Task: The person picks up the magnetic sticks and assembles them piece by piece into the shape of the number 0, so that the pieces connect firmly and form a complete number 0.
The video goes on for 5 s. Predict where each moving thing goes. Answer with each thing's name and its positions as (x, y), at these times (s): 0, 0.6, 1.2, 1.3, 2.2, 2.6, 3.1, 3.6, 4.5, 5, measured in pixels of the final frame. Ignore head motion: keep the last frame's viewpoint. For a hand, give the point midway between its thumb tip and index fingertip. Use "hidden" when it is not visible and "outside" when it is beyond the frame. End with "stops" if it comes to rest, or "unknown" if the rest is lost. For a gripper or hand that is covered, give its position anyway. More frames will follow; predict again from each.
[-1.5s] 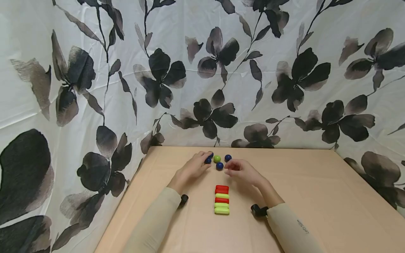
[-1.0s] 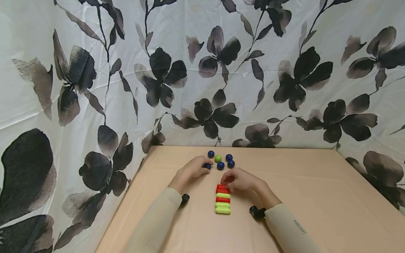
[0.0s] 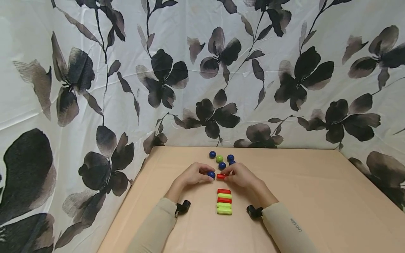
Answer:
blue magnetic ball: (232, 163) (232, 163) (232, 163) (232, 163) (232, 165) (234, 167) (235, 173) (233, 173) stops
right hand: (221, 178) (224, 173) (230, 158) (230, 159) (229, 164) (230, 168) (232, 174) (229, 173) (232, 167) (225, 181)

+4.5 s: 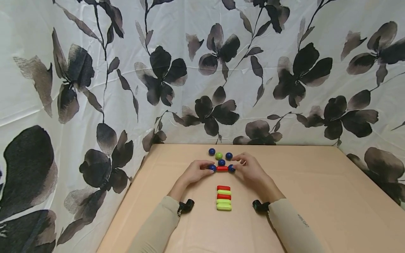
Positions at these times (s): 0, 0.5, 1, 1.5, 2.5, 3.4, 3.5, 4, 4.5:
red magnetic stick: (223, 188) (223, 188) (223, 187) (222, 181) (234, 174) (233, 177) stops
right hand: (232, 164) (224, 178) (221, 187) (221, 188) (230, 179) (230, 179) (230, 178) (233, 164) (228, 169)

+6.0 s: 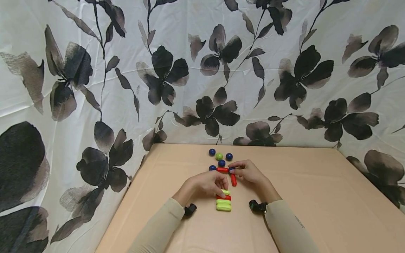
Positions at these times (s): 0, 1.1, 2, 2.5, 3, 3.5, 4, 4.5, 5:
lime green magnetic stick: (225, 192) (216, 178) (211, 179) stops
left hand: (224, 195) (216, 178) (214, 177) (215, 179) (211, 165) stops
right hand: (228, 170) (228, 170) (228, 170) (229, 168) (229, 168) (231, 161) (230, 153) (228, 156) (228, 158)

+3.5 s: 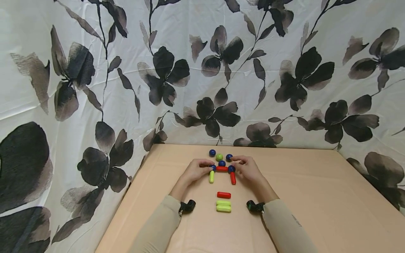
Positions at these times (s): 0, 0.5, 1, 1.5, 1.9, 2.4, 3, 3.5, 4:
blue magnetic ball: (229, 157) (229, 157) (229, 157) (231, 159) (232, 159) (235, 156) (236, 168) (234, 179) (233, 186)
right hand: (231, 162) (231, 154) (228, 157) (228, 159) (229, 159) (232, 156) (233, 169) (232, 181) (230, 189)

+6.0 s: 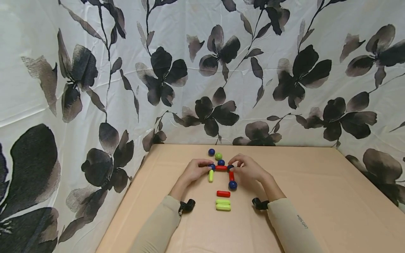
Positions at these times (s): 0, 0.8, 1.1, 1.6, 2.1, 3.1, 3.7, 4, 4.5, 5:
blue magnetic ball: (221, 163) (221, 163) (221, 163) (222, 162) (219, 159) (208, 177) (210, 183) stops
left hand: (211, 166) (213, 161) (220, 159) (224, 161) (221, 159) (209, 178) (212, 185) stops

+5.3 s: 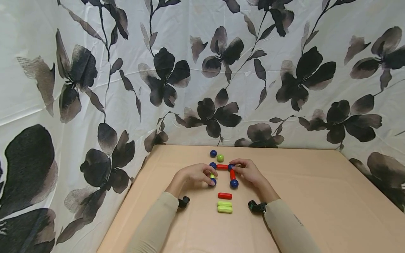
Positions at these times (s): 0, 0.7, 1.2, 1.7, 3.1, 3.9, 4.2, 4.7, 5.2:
red magnetic stick: (225, 196) (225, 196) (225, 196) (225, 196) (230, 177) (238, 188) (239, 191) (237, 192) (236, 192)
left hand: (215, 182) (212, 165) stops
right hand: (231, 166) (231, 165) (232, 162) (223, 188) (223, 178) (233, 193) stops

